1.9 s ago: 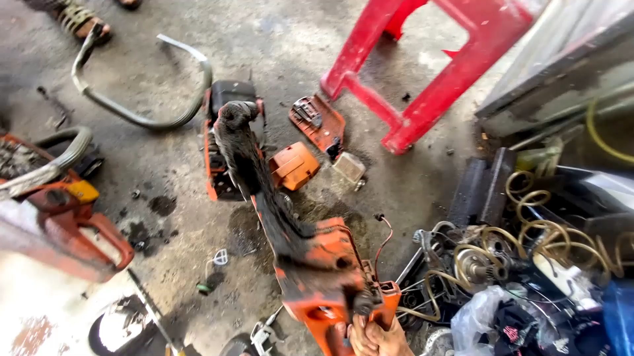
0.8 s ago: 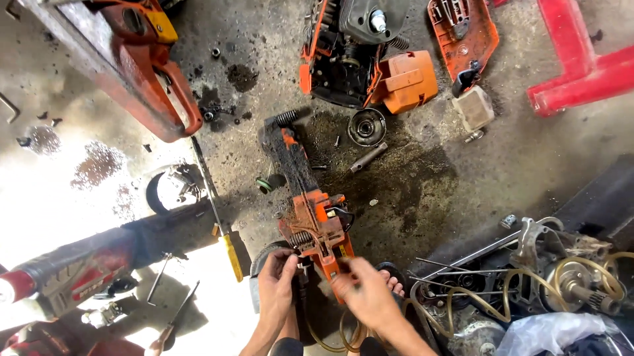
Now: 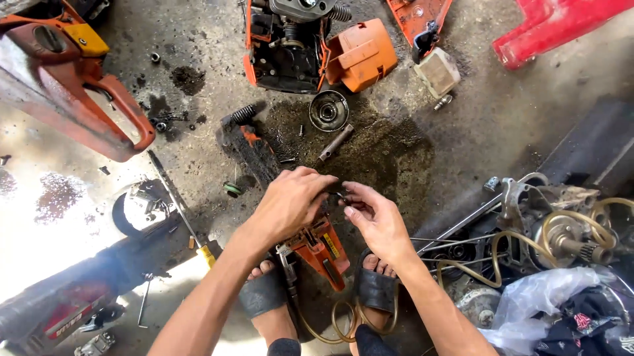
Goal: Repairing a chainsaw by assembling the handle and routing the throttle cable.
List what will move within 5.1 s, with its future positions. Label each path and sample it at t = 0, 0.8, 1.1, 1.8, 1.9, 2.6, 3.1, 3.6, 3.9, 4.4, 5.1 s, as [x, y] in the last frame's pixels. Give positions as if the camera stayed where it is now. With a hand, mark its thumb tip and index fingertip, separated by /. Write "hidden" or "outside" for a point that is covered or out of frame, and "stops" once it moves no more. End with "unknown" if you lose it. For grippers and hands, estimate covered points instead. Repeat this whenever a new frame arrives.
orange chainsaw rear handle and tank housing: [302, 225] [314, 214] [304, 208] [264, 219] [257, 220] [258, 213] [268, 204] [265, 206] [262, 207] [270, 204] [281, 203]
short black hose piece: [342, 198] [375, 193] [386, 191] [356, 224] stops
left hand: [325, 195]/[333, 181] [312, 176]/[303, 182] [312, 168]/[310, 164] [272, 242]/[271, 227] [275, 240]/[274, 224] [281, 233]/[287, 235] [290, 217]/[299, 216] [292, 226]/[293, 216] [282, 224]/[280, 215] [286, 228]/[282, 219] [277, 236]/[270, 224]
right hand: [346, 209]/[345, 184] [371, 203]/[367, 200] [394, 201]/[393, 192] [327, 198]/[337, 183] [323, 233]/[339, 214] [345, 243]/[345, 231] [361, 233]/[363, 231] [356, 235]/[355, 228] [353, 237]/[353, 231] [347, 240]/[347, 233] [334, 244]/[344, 228]

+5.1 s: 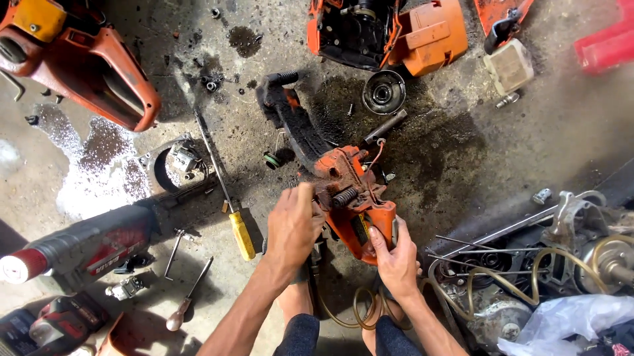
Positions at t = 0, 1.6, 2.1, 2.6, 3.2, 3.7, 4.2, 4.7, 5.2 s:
orange chainsaw rear handle and tank housing: [345, 178] [320, 209] [320, 209] [316, 218] [332, 195] [334, 194] [331, 194] [346, 221] [413, 224]

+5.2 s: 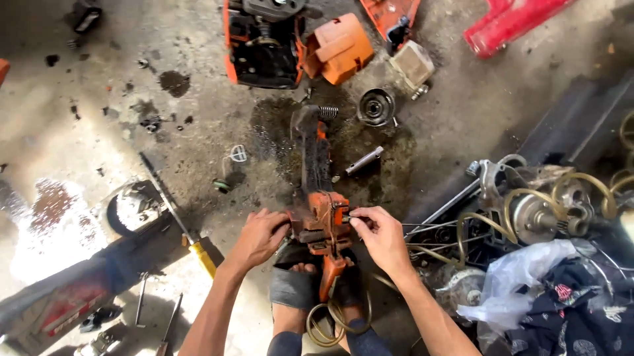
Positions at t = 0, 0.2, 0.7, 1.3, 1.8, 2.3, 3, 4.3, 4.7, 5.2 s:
orange chainsaw rear handle and tank housing: [325, 218] [337, 212] [341, 216] [332, 218] [342, 215] [331, 224] [357, 218] [320, 216] [318, 213] [311, 216]
left hand: [289, 227]/[289, 229] [292, 226]/[292, 228] [282, 227]/[281, 228] [262, 229]/[262, 232] [284, 228]/[284, 224] [272, 233]/[273, 233] [317, 226]/[305, 196] [280, 233]/[285, 233] [281, 232]/[285, 232] [276, 240]/[276, 243]
right hand: [355, 221]/[353, 215] [354, 221]/[353, 216] [353, 213]/[353, 211] [352, 217]/[350, 213] [355, 219]/[354, 215] [353, 215]/[349, 211] [345, 213]/[341, 207] [339, 214]/[337, 210] stops

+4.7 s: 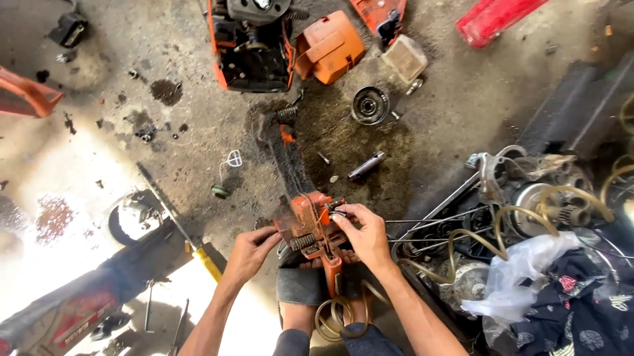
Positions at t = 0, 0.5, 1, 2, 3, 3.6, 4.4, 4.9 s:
orange chainsaw rear handle and tank housing: [310, 220] [310, 221] [305, 223] [294, 216] stops
left hand: [280, 236]/[284, 235] [276, 243]/[276, 246] [267, 247]/[269, 253] [270, 242]/[275, 242] [264, 251]/[268, 252] [271, 243]/[274, 241] [276, 240]/[280, 237] [271, 244]/[273, 239]
right hand: [336, 217]/[336, 212] [333, 213]/[333, 210] [331, 213]/[325, 209] [288, 247]/[321, 203] [283, 242]/[315, 209] [281, 242]/[314, 212] stops

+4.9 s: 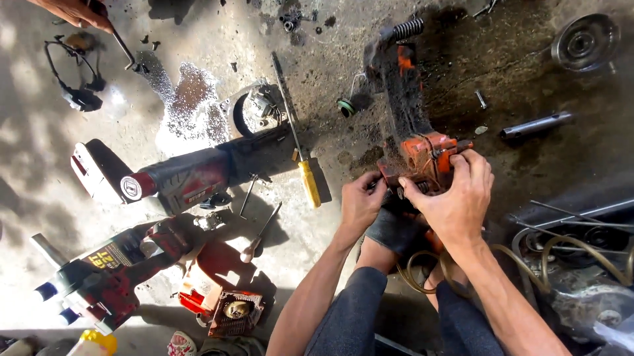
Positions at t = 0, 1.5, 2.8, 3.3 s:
orange chainsaw rear handle and tank housing: [426, 160] [457, 143] [458, 149] [486, 140]
brown-handled screwdriver: [254, 244] [292, 227] [373, 197] [360, 190]
left hand: [384, 180]/[387, 176] [295, 239]/[290, 220] [378, 197]/[387, 188] [361, 183]/[363, 164]
right hand: [405, 181]/[450, 162] [490, 203]/[500, 220] [525, 207]/[516, 220] [544, 203]/[534, 211]

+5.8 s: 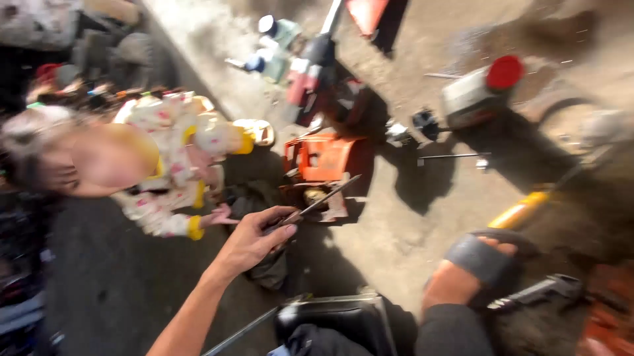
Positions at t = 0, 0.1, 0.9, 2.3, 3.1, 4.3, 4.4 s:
orange chainsaw rear handle and tank housing: hidden outside [607, 293] [616, 299] stops
brown-handled screwdriver: [287, 220] [308, 222] [547, 294] hidden [536, 300] [544, 300] [542, 298]
left hand: [294, 231]/[298, 217] [312, 233]/[316, 214] [532, 299]/[561, 293] [609, 328]/[593, 320] [525, 312]/[557, 298] [541, 307]/[556, 289] [544, 302]/[555, 282]

